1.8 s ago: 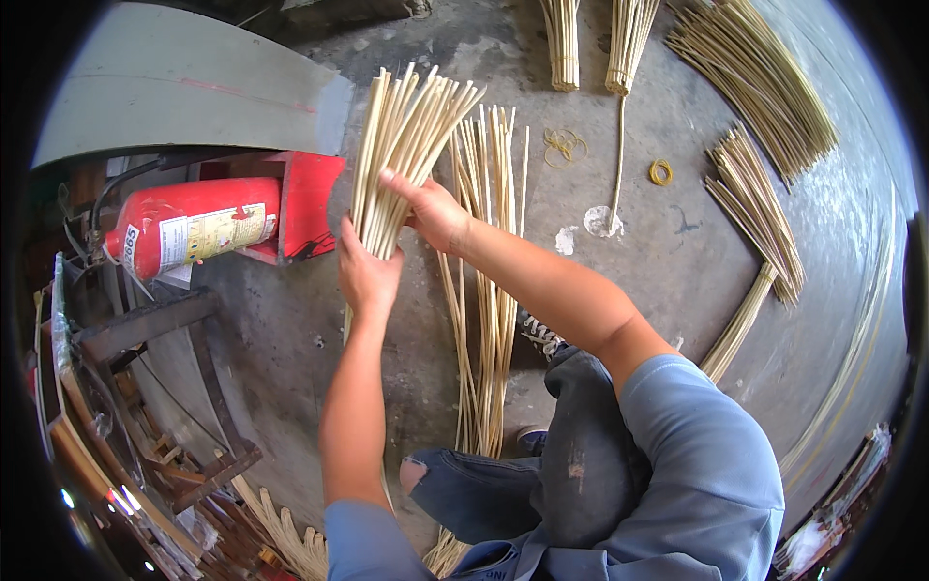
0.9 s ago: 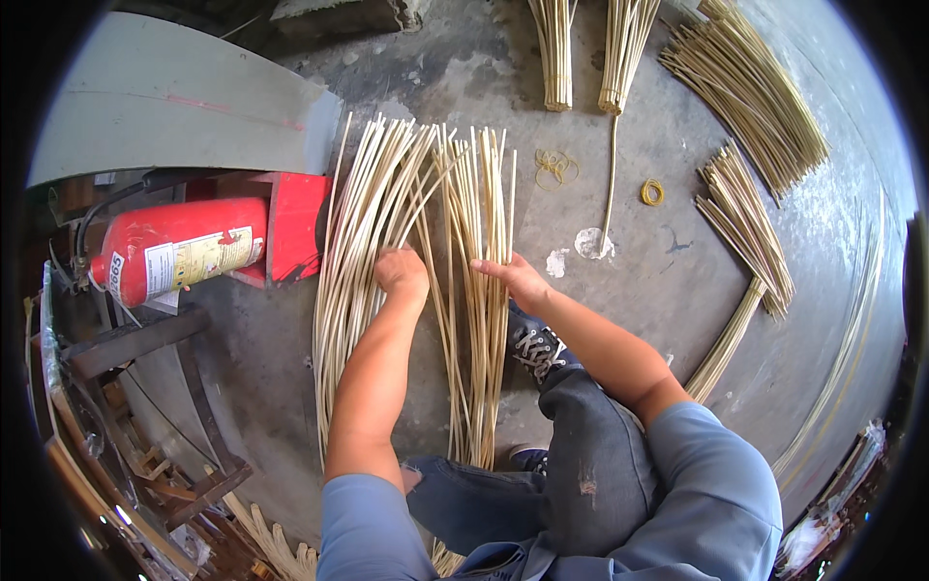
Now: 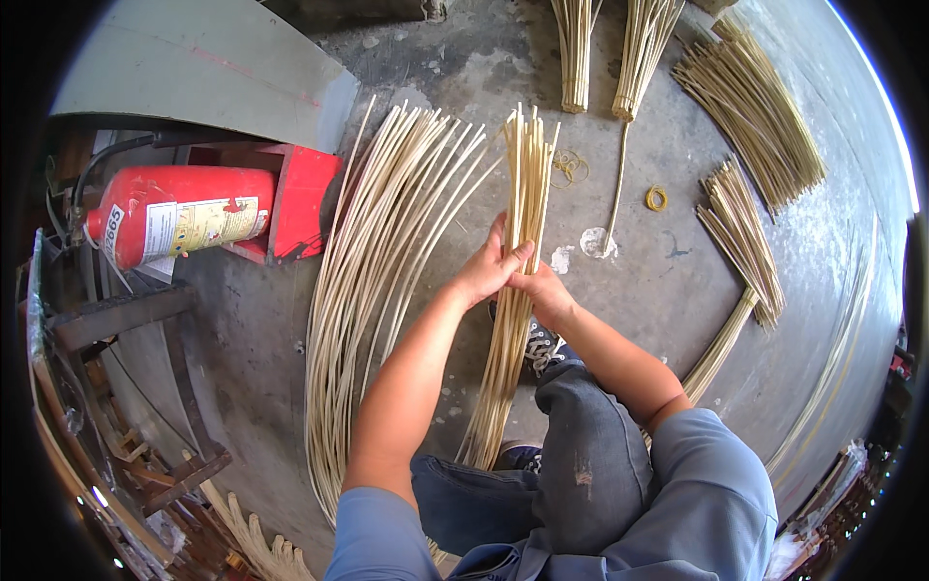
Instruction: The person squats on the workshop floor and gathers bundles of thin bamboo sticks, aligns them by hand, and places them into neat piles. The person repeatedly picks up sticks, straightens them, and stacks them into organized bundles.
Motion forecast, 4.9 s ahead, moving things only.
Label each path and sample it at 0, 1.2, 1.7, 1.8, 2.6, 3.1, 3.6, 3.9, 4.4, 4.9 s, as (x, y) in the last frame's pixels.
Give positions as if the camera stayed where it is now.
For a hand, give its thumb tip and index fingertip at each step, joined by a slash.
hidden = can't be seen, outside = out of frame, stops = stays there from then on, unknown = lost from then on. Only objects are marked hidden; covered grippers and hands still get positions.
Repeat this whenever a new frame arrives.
bundle of long yellowish bamboo sticks: (517, 283) (489, 280) (519, 284) (518, 286) (526, 291) (523, 293) (508, 292) (507, 293) (506, 296) (525, 299)
left hand: (530, 234)/(512, 214) (496, 252)/(500, 237) (506, 257)/(512, 261) (506, 257)/(510, 261) (493, 256)/(498, 266) (499, 262)/(490, 263) (501, 265)/(495, 274) (501, 272)/(489, 274) (497, 273)/(490, 274) (463, 267)/(457, 268)
right hand: (501, 272)/(500, 263) (494, 242)/(483, 222) (503, 251)/(509, 226) (506, 249)/(510, 231) (512, 246)/(516, 231) (508, 245)/(511, 230) (518, 250)/(500, 239) (511, 251)/(502, 239) (512, 243)/(499, 239) (514, 255)/(520, 245)

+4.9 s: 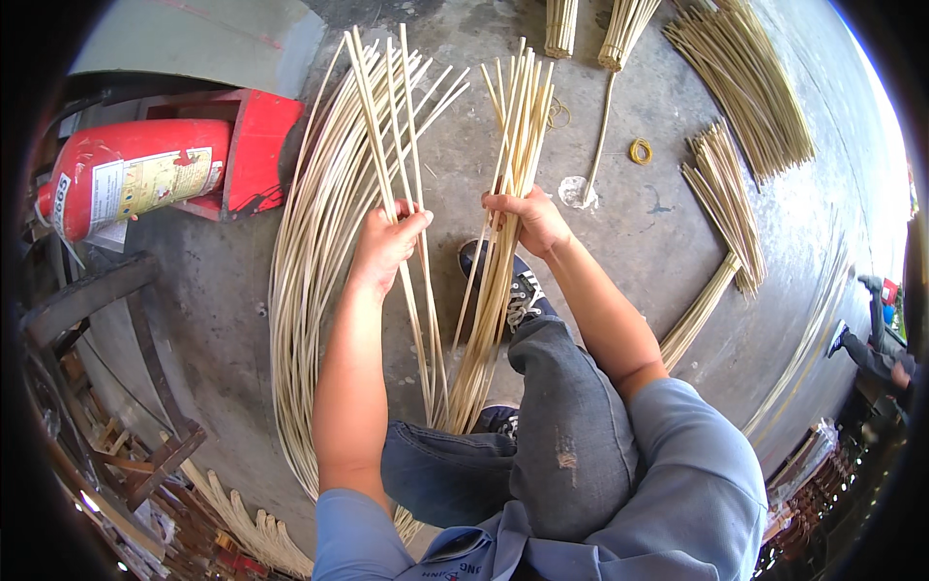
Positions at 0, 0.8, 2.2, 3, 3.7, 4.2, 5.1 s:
bundle of long yellowish bamboo sticks: (499, 247) (483, 240) (473, 240) (469, 238) (485, 241) stops
left hand: (430, 213)/(424, 214) (478, 222)/(464, 213) (472, 218)/(463, 217) (468, 220)/(460, 216) (403, 208)/(404, 209) (410, 208)/(411, 210) (436, 208)/(437, 210)
right hand: (487, 201)/(493, 191) (472, 201)/(474, 191) (475, 203)/(471, 179) (471, 201)/(470, 180) (479, 200)/(484, 182) stops

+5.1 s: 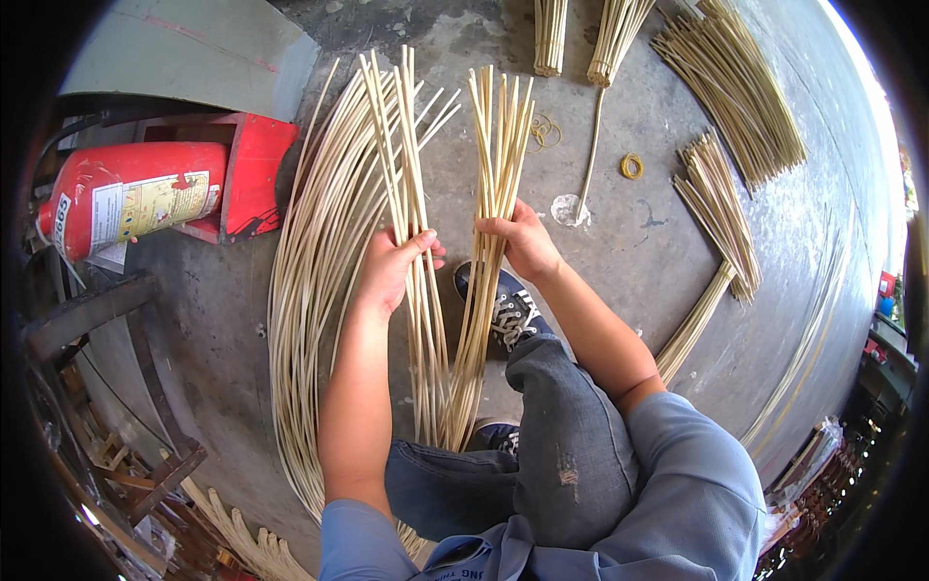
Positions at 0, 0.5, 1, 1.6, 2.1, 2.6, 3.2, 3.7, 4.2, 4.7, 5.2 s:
bundle of long pale bamboo sticks: (312, 257) (312, 257) (312, 257) (289, 394) (323, 404) (352, 343) (384, 232) (347, 233) (341, 244) (365, 241) (374, 244)
bundle of long yellowish bamboo sticks: (482, 261) (511, 265) (509, 270) (495, 287) stops
left hand: (430, 231)/(432, 232) (522, 244)/(511, 234) (520, 260)/(515, 255) (367, 205)/(303, 194) (435, 238)/(374, 207) (433, 261)/(389, 239) (408, 231)/(388, 214) (366, 232)/(357, 213) (365, 240)/(359, 222) (377, 233)/(372, 213) (378, 232)/(375, 212)
right hand: (479, 224)/(483, 205) (530, 203)/(552, 184) (417, 191)/(410, 198) (416, 194)/(394, 222) (432, 178)/(431, 212) (419, 225)/(419, 233) (401, 213)/(421, 228) (424, 191)/(446, 206) (433, 179)/(426, 174) (423, 180)/(436, 187) (428, 188)/(430, 184)

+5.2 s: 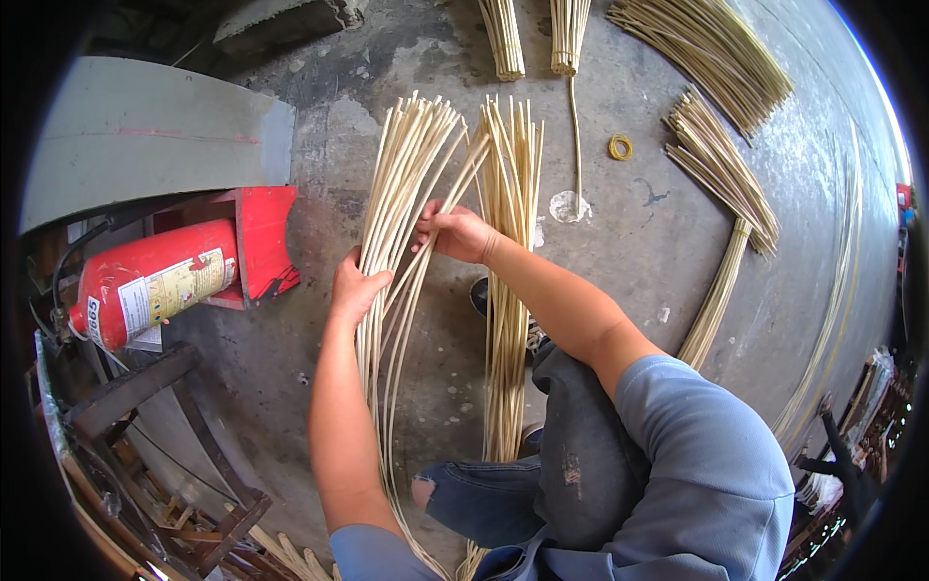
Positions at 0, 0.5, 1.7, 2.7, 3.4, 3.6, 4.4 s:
bundle of long pale bamboo sticks: (385, 283) (387, 286) (385, 288) (369, 272) (374, 283) (382, 290) (396, 287)
left hand: (388, 270)/(381, 252) (394, 270)/(384, 254) (388, 264)/(381, 249) (353, 259)/(344, 241) (381, 262)/(374, 243) (389, 265)/(383, 250) (405, 266)/(395, 250)
right hand: (423, 220)/(424, 216) (421, 217)/(421, 214) (413, 220)/(412, 216) (436, 213)/(401, 211) (421, 216)/(413, 214) stops

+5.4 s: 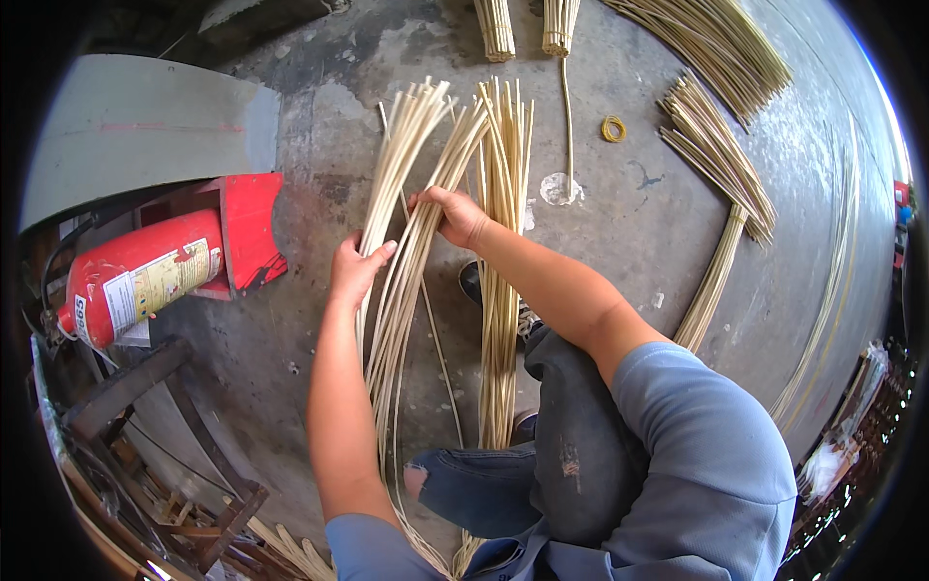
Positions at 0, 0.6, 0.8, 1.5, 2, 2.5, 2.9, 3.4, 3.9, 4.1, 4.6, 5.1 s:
left hand: (391, 242)/(381, 238) (385, 237)/(381, 238) (386, 237)/(379, 235) (380, 233)/(374, 232) (385, 240)/(377, 232) (377, 233)/(371, 237) (378, 234)/(377, 237) (380, 231)/(373, 231) (377, 230)/(371, 238) (384, 228)/(375, 235) (381, 228)/(376, 228) (392, 235)/(386, 231)
right hand: (418, 193)/(413, 193) (408, 194)/(402, 188) (407, 195)/(405, 192) (435, 162)/(399, 178) (414, 182)/(406, 181) (418, 182)/(411, 187) (428, 183)/(406, 184) (415, 184)/(412, 187) (411, 187)/(405, 182) (403, 188)/(404, 181) (414, 186)/(413, 186) (406, 189)/(400, 179)

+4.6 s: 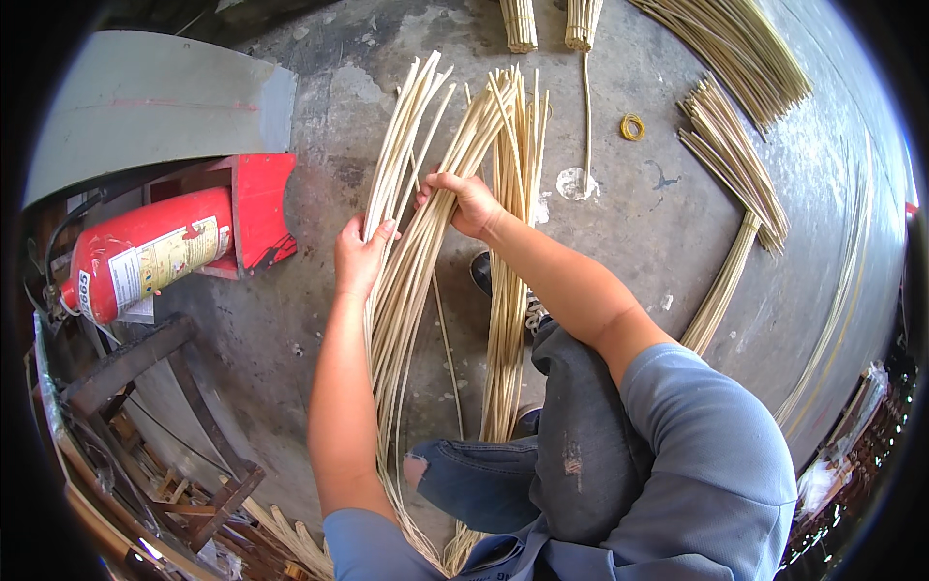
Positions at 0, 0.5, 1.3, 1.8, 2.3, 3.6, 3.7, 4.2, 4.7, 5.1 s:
bundle of long pale bamboo sticks: (401, 267) (400, 265) (401, 265) (402, 265) (402, 265) (407, 263) (402, 264) (383, 253) (328, 249) (333, 268)
single thin bamboo stick: (440, 302) (440, 302) (440, 302) (440, 302) (440, 302) (440, 302) (440, 302) (440, 302) (448, 285) (467, 288)
left hand: (388, 218)/(383, 218) (399, 225)/(393, 221) (401, 225)/(395, 224) (397, 219)/(391, 221) (393, 221)/(390, 224) (393, 215)/(390, 229) (386, 215)/(384, 227) (416, 235)/(377, 197) (388, 232)/(375, 207) (463, 234)/(452, 233)
right hand: (424, 177)/(423, 176) (415, 179)/(410, 168) (419, 179)/(412, 168) (422, 175)/(418, 171) (422, 176)/(416, 169) (427, 176)/(417, 171) (425, 175)/(415, 170) (415, 184)/(394, 175) (428, 242)/(427, 222) (489, 192)/(515, 173)

